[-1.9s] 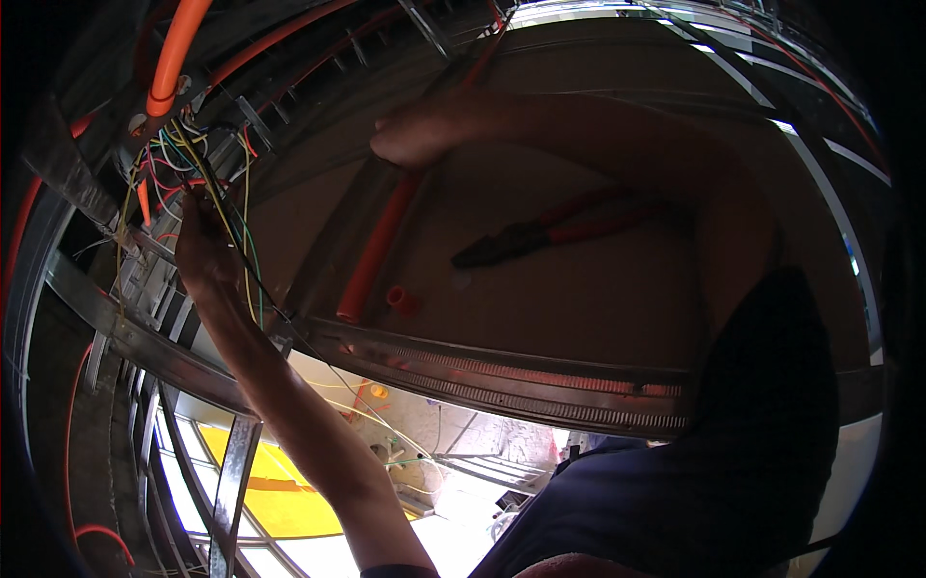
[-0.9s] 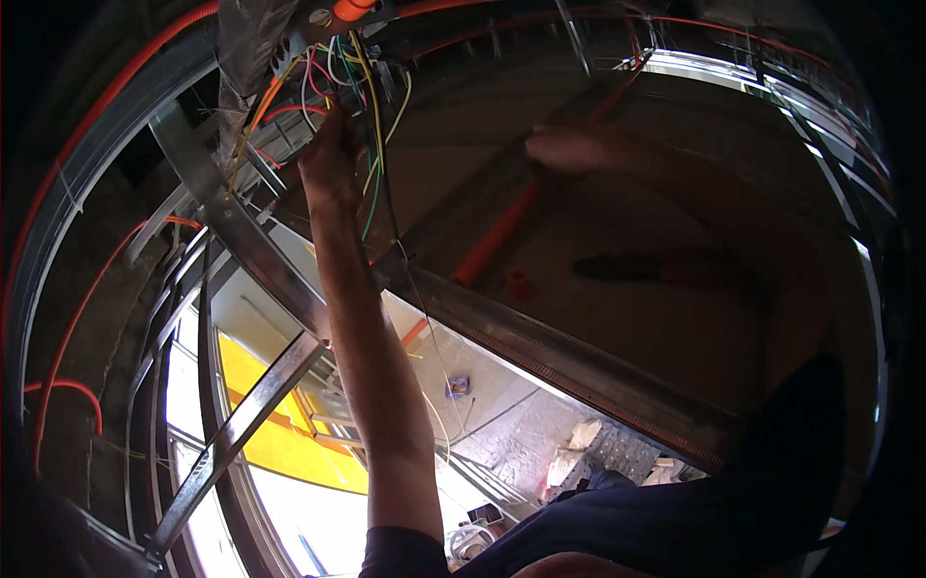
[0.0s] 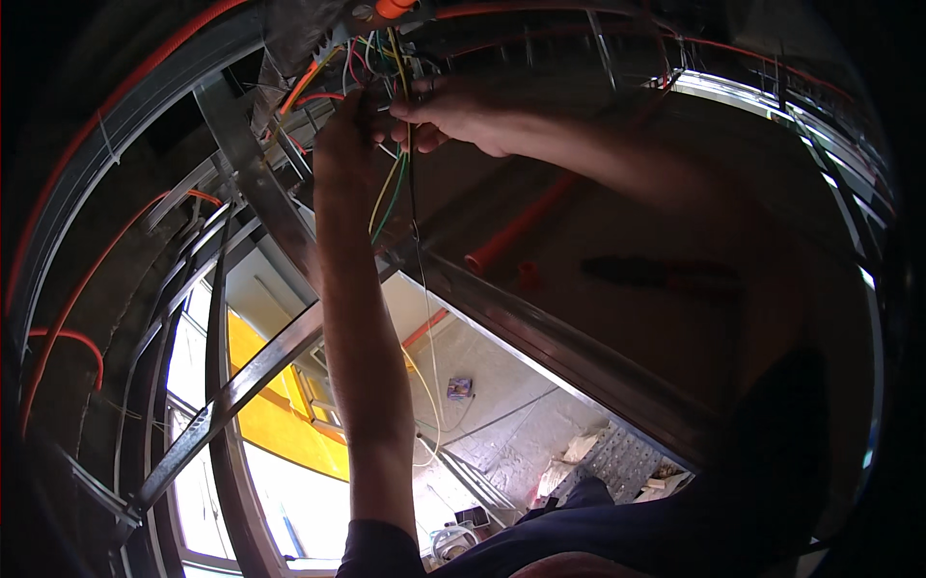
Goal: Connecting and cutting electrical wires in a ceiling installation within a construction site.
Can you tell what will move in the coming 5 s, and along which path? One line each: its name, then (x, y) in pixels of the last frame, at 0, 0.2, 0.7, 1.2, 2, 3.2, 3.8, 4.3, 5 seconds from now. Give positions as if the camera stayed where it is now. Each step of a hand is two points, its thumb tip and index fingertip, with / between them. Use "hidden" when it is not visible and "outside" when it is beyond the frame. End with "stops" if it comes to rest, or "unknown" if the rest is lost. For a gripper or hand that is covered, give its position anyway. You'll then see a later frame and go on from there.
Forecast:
left hand: (352, 94)/(371, 88) (355, 94)/(369, 95) (372, 101)/(383, 104) (378, 101)/(386, 104) (370, 101)/(378, 102) stops

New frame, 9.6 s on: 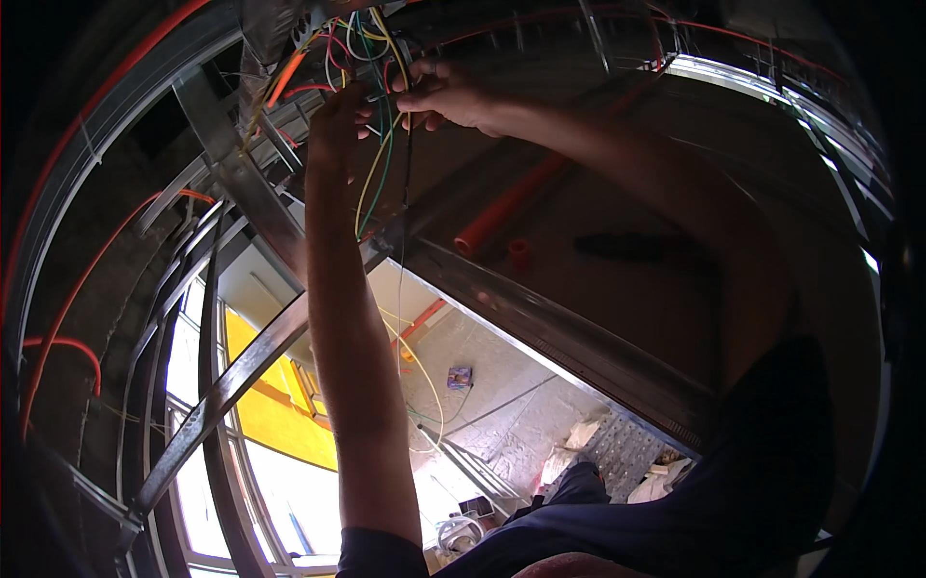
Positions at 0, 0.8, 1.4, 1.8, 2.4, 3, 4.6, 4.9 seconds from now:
bunch of coloured electrical wires: (354, 78) (344, 85) (339, 66) (327, 69) (327, 71) (322, 73) (329, 71) (323, 76)
left hand: (355, 92)/(368, 89) (362, 118)/(358, 86) (328, 79)/(340, 76) stops
right hand: (398, 102)/(397, 91) (387, 108)/(386, 99) (375, 109)/(382, 104) (555, 109)/(559, 100) (685, 97)/(670, 50) (708, 115)/(702, 69) (683, 91)/(680, 83) (681, 90)/(666, 55)

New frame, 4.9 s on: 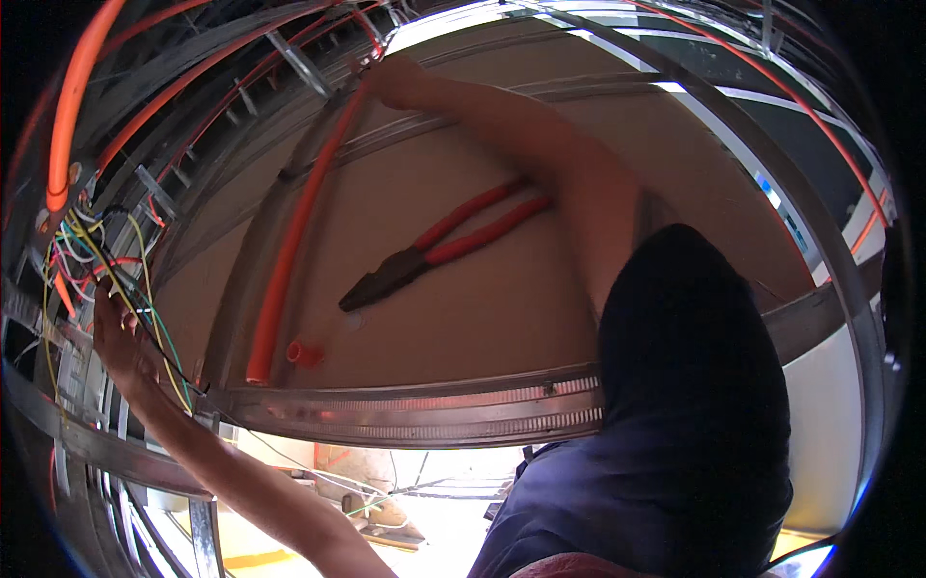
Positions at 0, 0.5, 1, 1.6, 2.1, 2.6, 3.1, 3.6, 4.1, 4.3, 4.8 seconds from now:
bunch of coloured electrical wires: (98, 283) (106, 275) (115, 271) (103, 261) (111, 269) stops
black electrical tape: hidden hidden (245, 87) (166, 178) (120, 265) (127, 271) stops
left hand: (100, 291)/(110, 277) (127, 310)/(110, 280) (122, 278)/(133, 267) (116, 289)/(117, 277) (133, 281)/(125, 274) (127, 281)/(131, 279) (123, 284)/(129, 278) (124, 287)/(126, 278) (130, 286)/(128, 280) (130, 285)/(130, 279) (123, 285)/(127, 264)
right hand: (381, 84)/(356, 62) (408, 42)/(414, 17) (254, 92)/(250, 96) (118, 269)/(120, 272) (113, 265)/(119, 271) (117, 273)/(124, 275) (117, 275)/(119, 271) (118, 275)/(121, 270) (116, 274)/(120, 270) (116, 271)/(120, 268) (117, 262)/(121, 268)

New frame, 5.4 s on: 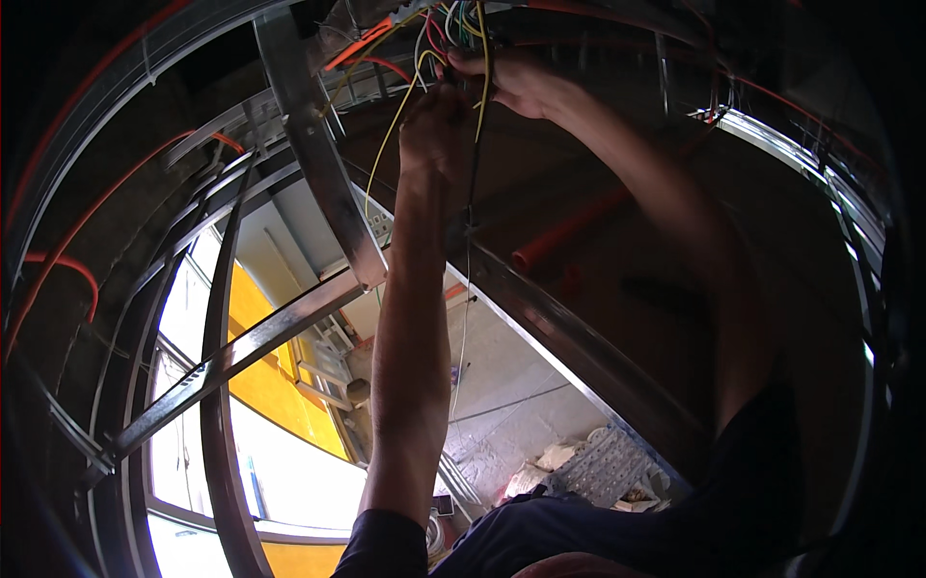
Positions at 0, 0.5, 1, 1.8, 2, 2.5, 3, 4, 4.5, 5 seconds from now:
left hand: (444, 88)/(458, 87) (439, 82)/(454, 78) (442, 87)/(449, 80) (445, 89)/(446, 76) (446, 88)/(447, 76) (441, 85)/(444, 75) (445, 87)/(451, 80) (446, 89)/(442, 75) (443, 89)/(439, 79) (438, 85)/(450, 85)
right hand: (449, 56)/(447, 64) (448, 67)/(442, 74) (448, 72)/(448, 68) (455, 70)/(450, 69) (460, 66)/(455, 66) (453, 71)/(448, 63) (455, 74)/(452, 74) (452, 80)/(450, 70) (451, 78)/(453, 76) (447, 96)/(443, 86)

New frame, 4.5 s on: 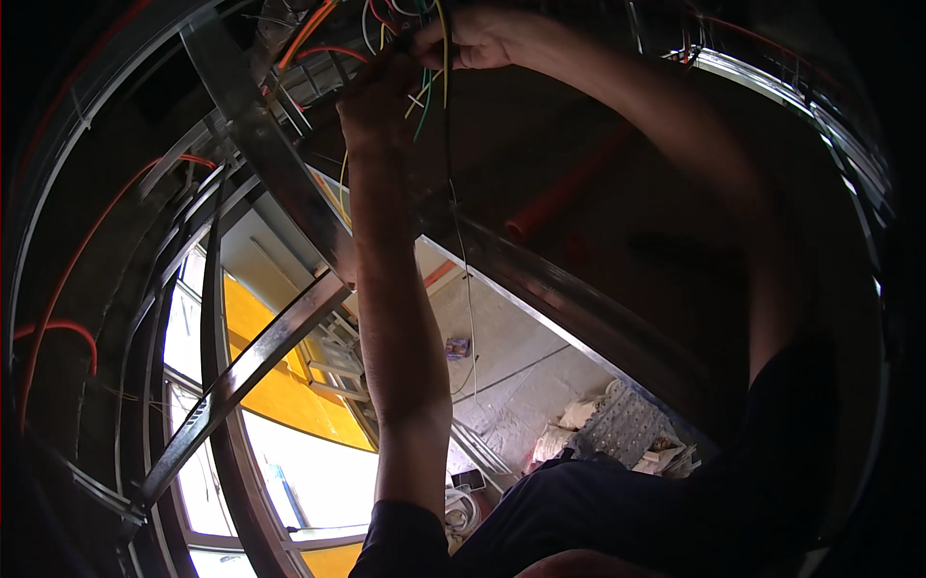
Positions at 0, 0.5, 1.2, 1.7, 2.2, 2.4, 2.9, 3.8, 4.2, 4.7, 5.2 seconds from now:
bunch of coloured electrical wires: (398, 36) (393, 35) (381, 32) (387, 31) (389, 41) (384, 43) (384, 36) (389, 35) (386, 29) (385, 32) (383, 23)
black electrical tape: (405, 46) (395, 55) (390, 59) (393, 96) (462, 389) (468, 422) (403, 62) (410, 146) (446, 430) (511, 453) (531, 422)
left hand: (401, 60)/(395, 51) (395, 57)/(408, 55) (388, 56)/(395, 60) (422, 109)/(415, 113) (465, 397)/(462, 406) (470, 423)/(465, 428) (418, 78)/(407, 79) (417, 177)/(434, 176) (445, 449)/(450, 441) (518, 460)/(508, 458) (537, 437)/(531, 434)
right hand: (408, 47)/(410, 45) (406, 66)/(401, 57) (375, 40)/(385, 45) (373, 36)/(379, 42) (374, 37)/(381, 44) (376, 36)/(383, 42) (378, 39)/(389, 40) (378, 36)/(379, 41) (406, 32)/(397, 44) (498, 85)/(536, 83) (420, 83)/(400, 66)

